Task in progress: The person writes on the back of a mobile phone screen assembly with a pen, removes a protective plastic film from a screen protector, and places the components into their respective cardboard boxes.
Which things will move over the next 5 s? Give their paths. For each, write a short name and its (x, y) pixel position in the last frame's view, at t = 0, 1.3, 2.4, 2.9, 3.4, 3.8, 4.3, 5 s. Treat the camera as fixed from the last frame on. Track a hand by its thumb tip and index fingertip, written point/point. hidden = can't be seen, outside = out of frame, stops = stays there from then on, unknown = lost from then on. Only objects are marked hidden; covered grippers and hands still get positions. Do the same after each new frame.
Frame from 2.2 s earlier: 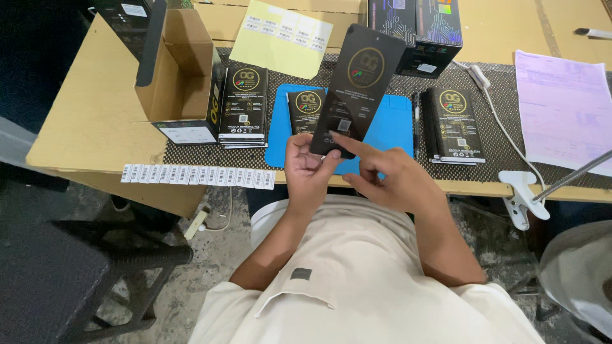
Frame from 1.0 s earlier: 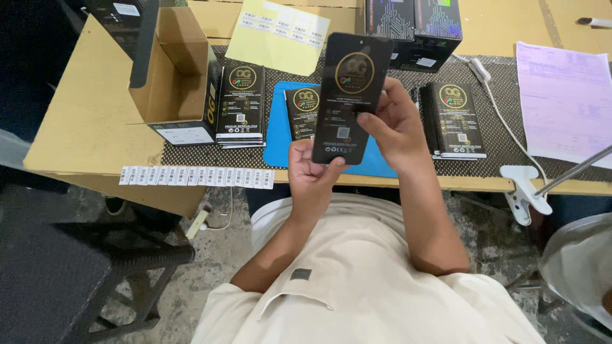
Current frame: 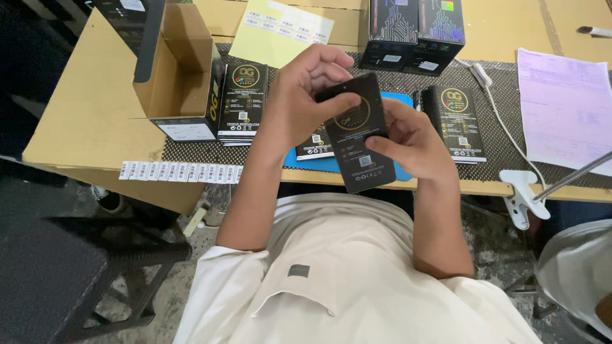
phone screen assembly with orange flex cable: (357, 132) (317, 104) (303, 105) (361, 123) (328, 123) (344, 124) (335, 127) (345, 134)
small white barcode sticker: (246, 174) (246, 174) (246, 174) (246, 174) (310, 165) (366, 156) (334, 149) (348, 152)
left hand: (359, 102)/(350, 73) (319, 148)/(321, 119) (315, 184)/(320, 135) (323, 200)/(303, 177) (331, 209)/(334, 149) (340, 205)/(349, 151) (341, 207)/(339, 141) (338, 210)/(341, 164)
right hand: (369, 146)/(363, 110) (339, 160)/(358, 108) (334, 176)/(348, 173) (376, 185)/(387, 172) (373, 166)/(381, 151) (377, 160)/(387, 149) (334, 151)/(342, 141) (347, 150)/(416, 94)

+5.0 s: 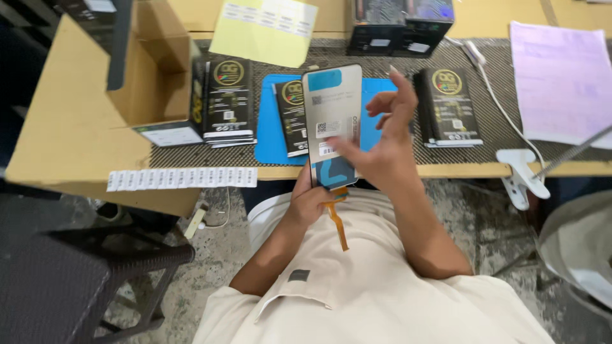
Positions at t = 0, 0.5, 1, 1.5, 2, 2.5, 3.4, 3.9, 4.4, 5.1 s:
phone screen assembly with orange flex cable: (333, 126) (330, 125) (313, 118) (312, 103) (339, 96) (361, 110) (369, 117) (372, 120) (365, 115) (319, 128)
clear pen with black grip: (399, 105) (399, 105) (409, 77) (410, 62) (477, 152) (496, 171) (513, 175) (516, 180) (520, 143) (413, 89)
small white barcode sticker: (331, 148) (328, 140) (313, 136) (310, 122) (336, 126) (352, 151) (360, 158) (364, 160) (359, 150) (319, 140)
left hand: (332, 205)/(331, 158) (326, 194)/(335, 142) (316, 191)/(323, 142) (311, 152)/(323, 117) (330, 171)/(351, 138) (345, 197)/(361, 152) (356, 204)/(371, 153) (359, 205)/(373, 155) (354, 193)/(368, 147) (327, 205)/(321, 145)
right hand: (333, 144)/(399, 81) (387, 139)/(405, 114) (407, 112)/(411, 103) (413, 105)/(415, 107) (396, 172)/(404, 154) (395, 179)/(409, 171) (414, 188)/(422, 180) (419, 190)/(422, 181) (433, 160)/(443, 161) (397, 152)/(399, 129)

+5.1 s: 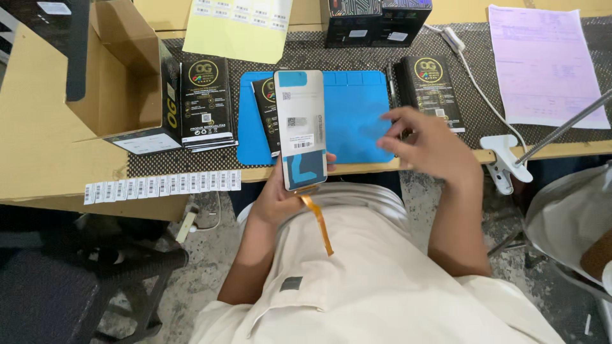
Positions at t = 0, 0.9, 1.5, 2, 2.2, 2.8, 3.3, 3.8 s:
phone screen assembly with orange flex cable: (301, 129) (441, 112) (467, 111) (420, 106) (400, 99) hidden hidden hidden
black OG packaging sleeve: (268, 116) (275, 115) (317, 142) (365, 139) (396, 122) (456, 78) (437, 82) (398, 100)
left hand: (314, 208)/(305, 147) (311, 130)/(284, 99) (344, 165)/(342, 109) (370, 173)/(362, 107) (386, 159)/(367, 92) (428, 146)/(421, 103) (421, 144)/(424, 99) (297, 145)/(271, 111)
right hand: (382, 149)/(383, 125) (425, 133)/(427, 145) (446, 137)/(452, 128) (399, 135)/(396, 122) (395, 150)/(397, 109) (451, 108)/(465, 89) (449, 102)/(456, 86) (458, 116)/(452, 117)

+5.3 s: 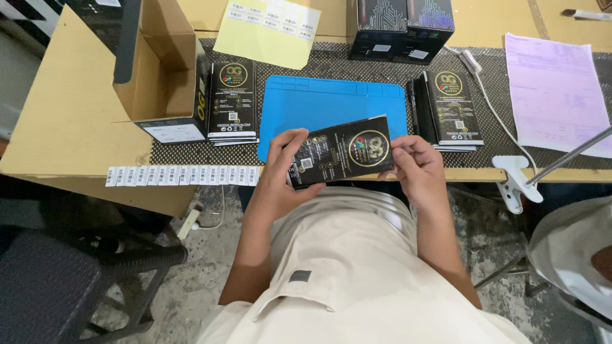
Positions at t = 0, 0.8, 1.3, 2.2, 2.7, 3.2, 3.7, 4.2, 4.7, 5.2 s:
black OG packaging sleeve: (339, 152) (310, 118) (318, 124) (315, 105) stops
phone screen assembly with orange flex cable: hidden (446, 110) (419, 119) (390, 135) (341, 60) (353, 38) (361, 48) (365, 54) (342, 59) (310, 56)
left hand: (328, 189)/(310, 138) (313, 162)/(286, 124) (312, 165)/(315, 137) (358, 159)/(387, 161) (348, 152)/(357, 95) (359, 125)/(384, 73) (359, 104)/(391, 54) (368, 109)/(393, 62) (346, 112)/(366, 66) (315, 96)/(328, 54)
right hand: (397, 156)/(393, 151) (480, 138)/(464, 123) (464, 137)/(446, 130) (419, 110)/(419, 123) (396, 133)/(372, 144) (361, 135)/(363, 148) (383, 132)/(377, 154) (361, 143)/(361, 150) (342, 153)/(341, 160) (339, 195)/(334, 187)

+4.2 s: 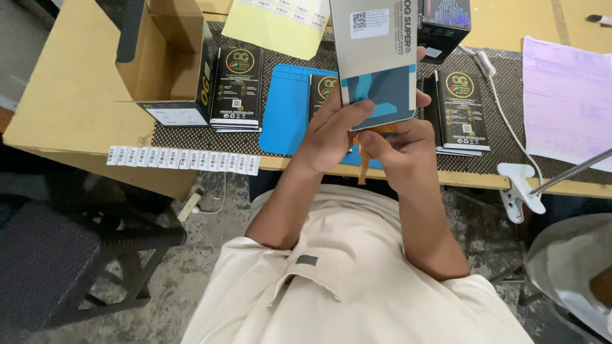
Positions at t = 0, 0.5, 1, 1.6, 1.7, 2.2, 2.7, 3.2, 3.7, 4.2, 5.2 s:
phone screen assembly with orange flex cable: (375, 46) (350, 49) (318, 44) (349, 57) (355, 60) (359, 67) (356, 68) (356, 67) (365, 74) (345, 58) (417, 120)
left hand: (372, 103)/(403, 56) (350, 105)/(375, 59) (320, 86)/(337, 43) (341, 105)/(370, 70) (344, 114)/(376, 77) (359, 152)/(379, 98) (363, 144)/(375, 97) (363, 143)/(371, 99) (361, 142)/(362, 102) (356, 124)/(337, 72) (381, 183)/(411, 128)
right hand: (364, 138)/(364, 145) (345, 147)/(343, 154) (338, 190)/(334, 181) (354, 170)/(363, 152) (362, 162)/(370, 147) (372, 156)/(378, 143) (373, 148)/(374, 146) (370, 159)/(371, 148) (384, 153)/(377, 146) (343, 137)/(390, 76) (457, 96)/(429, 101)

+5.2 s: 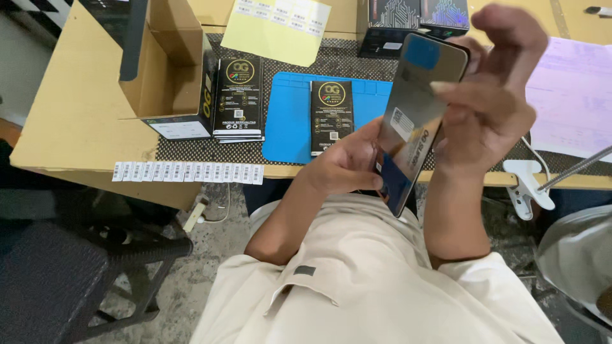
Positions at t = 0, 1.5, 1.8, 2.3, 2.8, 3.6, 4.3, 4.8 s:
phone screen assembly with orange flex cable: (417, 122) (405, 83) (404, 86) (396, 91) (367, 145) (374, 115) (373, 106) (354, 84)
left hand: (384, 186)/(412, 130) (391, 172)/(387, 99) (390, 164)/(407, 130) (395, 179)/(405, 170) (373, 139)/(376, 133) (364, 153)/(370, 146) (334, 145)/(341, 148) (318, 134)/(312, 127)
right hand: (456, 97)/(429, 103) (414, 74)/(440, 30) (413, 76)/(403, 43) (400, 87)/(386, 48) (369, 134)/(355, 78) (380, 110)/(384, 74) (438, 91)/(404, 78) (420, 78)/(416, 68)

